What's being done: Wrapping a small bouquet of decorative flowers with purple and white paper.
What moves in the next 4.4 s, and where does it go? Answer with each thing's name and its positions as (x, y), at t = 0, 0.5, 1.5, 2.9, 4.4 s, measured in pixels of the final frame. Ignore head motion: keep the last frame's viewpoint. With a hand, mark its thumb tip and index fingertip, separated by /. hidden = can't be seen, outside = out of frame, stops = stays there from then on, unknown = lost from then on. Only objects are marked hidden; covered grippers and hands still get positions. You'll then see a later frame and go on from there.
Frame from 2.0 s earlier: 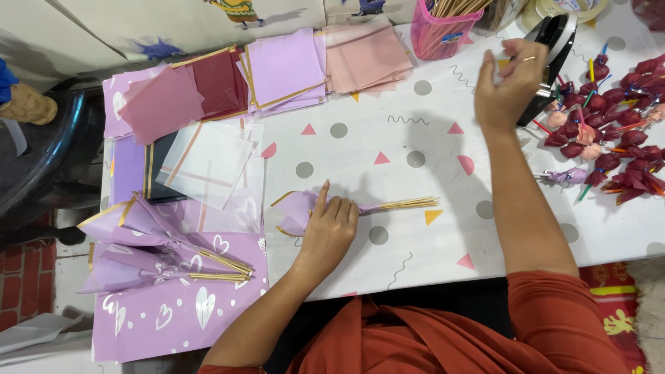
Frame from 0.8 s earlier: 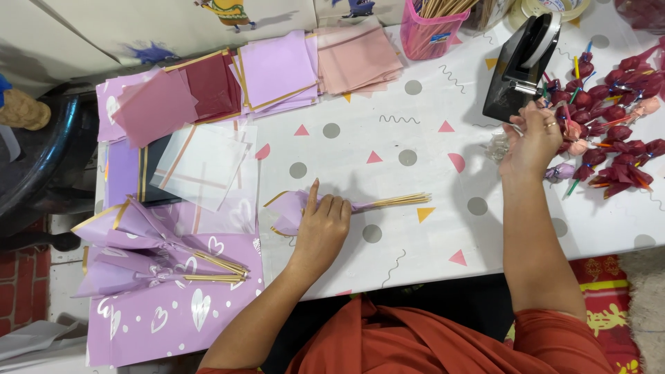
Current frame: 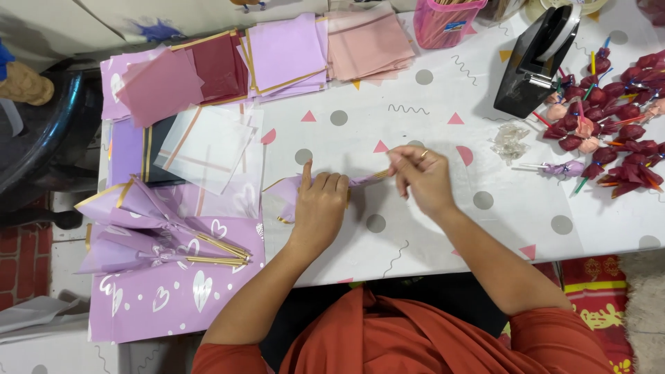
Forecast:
lilac paper-wrapped bouquet: (330, 188) (331, 185) (332, 185) (324, 182) (329, 170)
strip of clear tape: (388, 149) (350, 162) (350, 174) hidden hidden
left hand: (338, 189)/(342, 182) (341, 187)/(342, 178) (335, 187)/(338, 178) (327, 184)/(327, 175) (334, 172)/(338, 163)
right hand: (395, 154)/(391, 153) (358, 173)/(353, 169) (348, 184)/(356, 148) (337, 167)/(337, 171) (349, 172)/(351, 181)

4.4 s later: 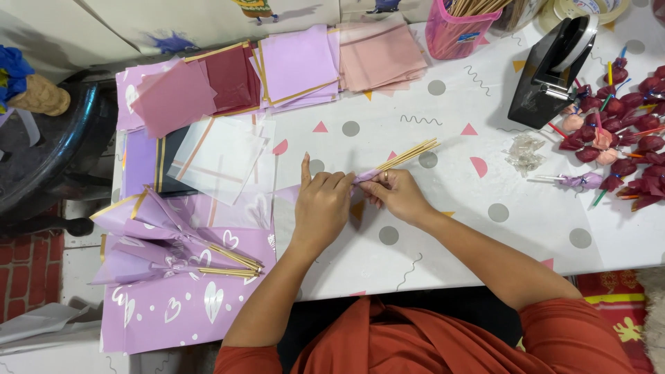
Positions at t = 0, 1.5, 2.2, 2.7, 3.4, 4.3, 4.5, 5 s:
lilac paper-wrapped bouquet: (343, 183) (347, 186) (345, 186) (344, 187) (347, 189) (347, 174) (351, 156) (345, 158)
left hand: (349, 185)/(352, 176) (352, 186)/(357, 178) (352, 188)/(357, 178) (353, 189)/(358, 180) (357, 191)/(359, 184) (285, 179)/(266, 164) (312, 169)/(307, 170) (317, 170)/(314, 180)
right hand: (363, 184)/(365, 193) (383, 165)/(383, 159) (370, 179)/(369, 183) (372, 177)/(370, 181) (370, 180)/(364, 178) (377, 172)/(374, 179) (384, 164)/(378, 166) (377, 171)/(378, 168)

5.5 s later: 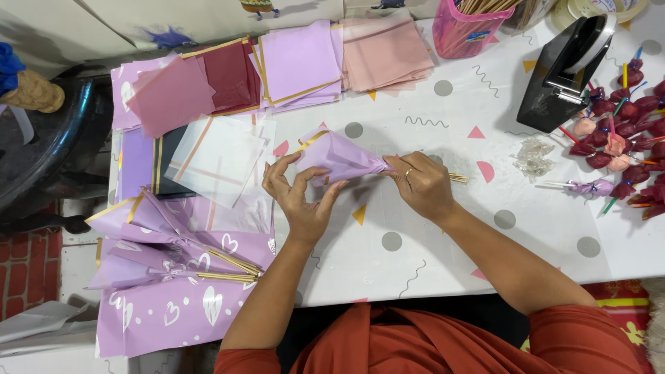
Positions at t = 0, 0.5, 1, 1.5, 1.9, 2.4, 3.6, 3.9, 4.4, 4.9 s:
lilac paper-wrapped bouquet: (350, 161) (348, 161) (348, 173) (358, 166) (357, 172) (361, 172) (360, 203) (382, 186) (374, 187) (374, 191)
left hand: (344, 178)/(324, 174) (323, 173)/(313, 177) (321, 173)/(328, 179) (273, 172)/(267, 148) (312, 226)/(327, 165) (370, 218)/(348, 164) (383, 246)/(342, 180) (380, 248)/(340, 172) (328, 187)/(345, 162) (351, 198)/(351, 181)
right hand: (382, 167)/(388, 160) (385, 162)/(387, 157) (382, 167)/(385, 164) (397, 166)/(396, 162) (397, 170)/(395, 172) (400, 179)/(396, 165) (385, 184)/(384, 174) (410, 165)/(406, 169) (406, 170)/(400, 166) (405, 169)/(401, 168)

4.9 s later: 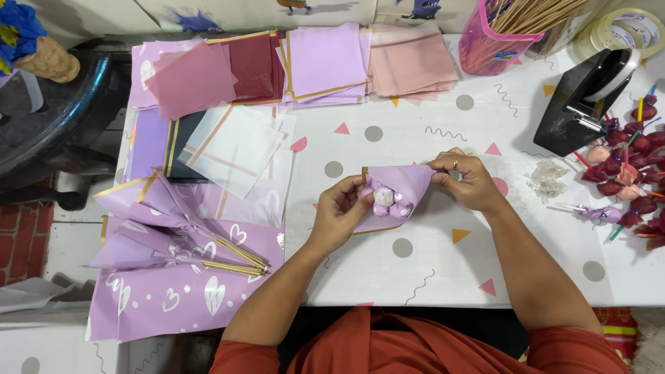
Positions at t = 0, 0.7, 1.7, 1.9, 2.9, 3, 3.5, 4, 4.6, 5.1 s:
lilac paper-wrapped bouquet: (397, 193) (393, 193) (393, 195) (392, 195) (386, 182) (386, 182) (388, 185) (385, 193) (393, 192) (392, 192)
left hand: (375, 197)/(376, 181) (368, 188)/(366, 173) (376, 196)/(378, 182) (380, 196)/(382, 185) (364, 179)/(367, 179) (365, 181)/(368, 181) (363, 185)/(366, 185) (369, 196)/(365, 194) (365, 196)/(369, 194) (366, 198)/(360, 195)

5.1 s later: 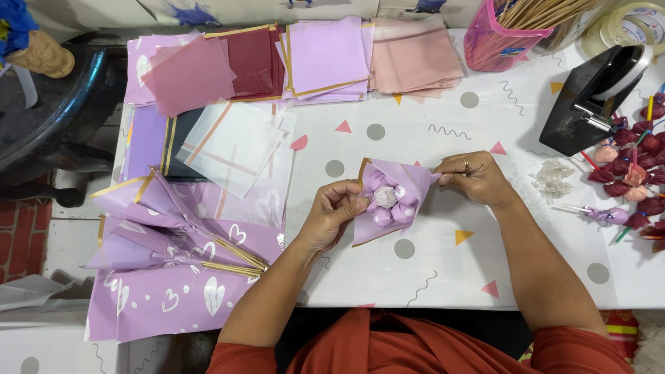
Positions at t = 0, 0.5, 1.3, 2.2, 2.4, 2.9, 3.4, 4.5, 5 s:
lilac paper-wrapped bouquet: (395, 193) (393, 184) (392, 184) (385, 188) (381, 188) (383, 128) (344, 163) (345, 155) (340, 161)
left hand: (368, 199)/(362, 196) (381, 215)/(380, 182) (382, 212)/(376, 190) (385, 216)/(375, 183) (379, 202)/(369, 184) (372, 205)/(360, 148) (370, 201)/(343, 154) (341, 192)/(328, 145) (353, 186)/(332, 148)
right hand: (436, 180)/(431, 180) (437, 177)/(431, 178) (437, 178)/(433, 179) (433, 179)/(425, 176) (431, 179)/(422, 175) (420, 179)/(414, 176) (367, 226)/(362, 220) (399, 185)/(401, 177) (399, 185)/(404, 181)

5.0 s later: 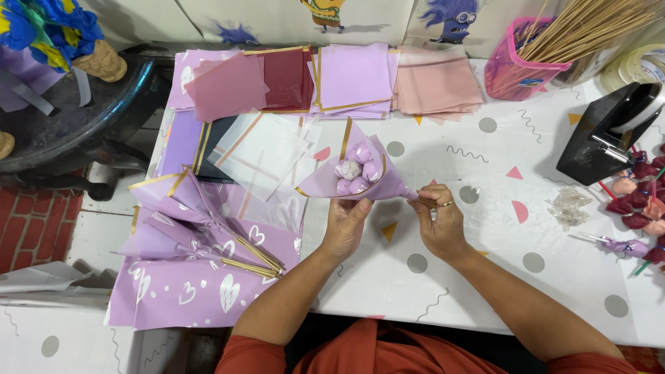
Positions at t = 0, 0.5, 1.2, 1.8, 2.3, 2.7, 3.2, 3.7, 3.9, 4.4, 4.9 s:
lilac paper-wrapped bouquet: (361, 172) (352, 181) (360, 172) (368, 164) (375, 162) (383, 174) (395, 190) (389, 163) (402, 145) (388, 158) (386, 163)
left hand: (372, 196)/(355, 160) (358, 191)/(342, 161) (379, 198)/(345, 151) (369, 184)/(352, 159) (353, 175)/(356, 163) (366, 190)/(369, 172) (388, 214)/(373, 162) (382, 198)/(360, 154) (380, 195)/(362, 154) (340, 167)/(329, 144) (403, 192)/(376, 152)
right hand: (415, 199)/(421, 196) (410, 202)/(415, 199) (414, 202)/(418, 198) (416, 202)/(409, 203) (417, 201)/(410, 203) (418, 205)/(420, 202) (427, 211)/(435, 202) (426, 203)/(416, 214) (439, 193)/(424, 192) (427, 196)/(422, 190) (426, 197)/(424, 192)

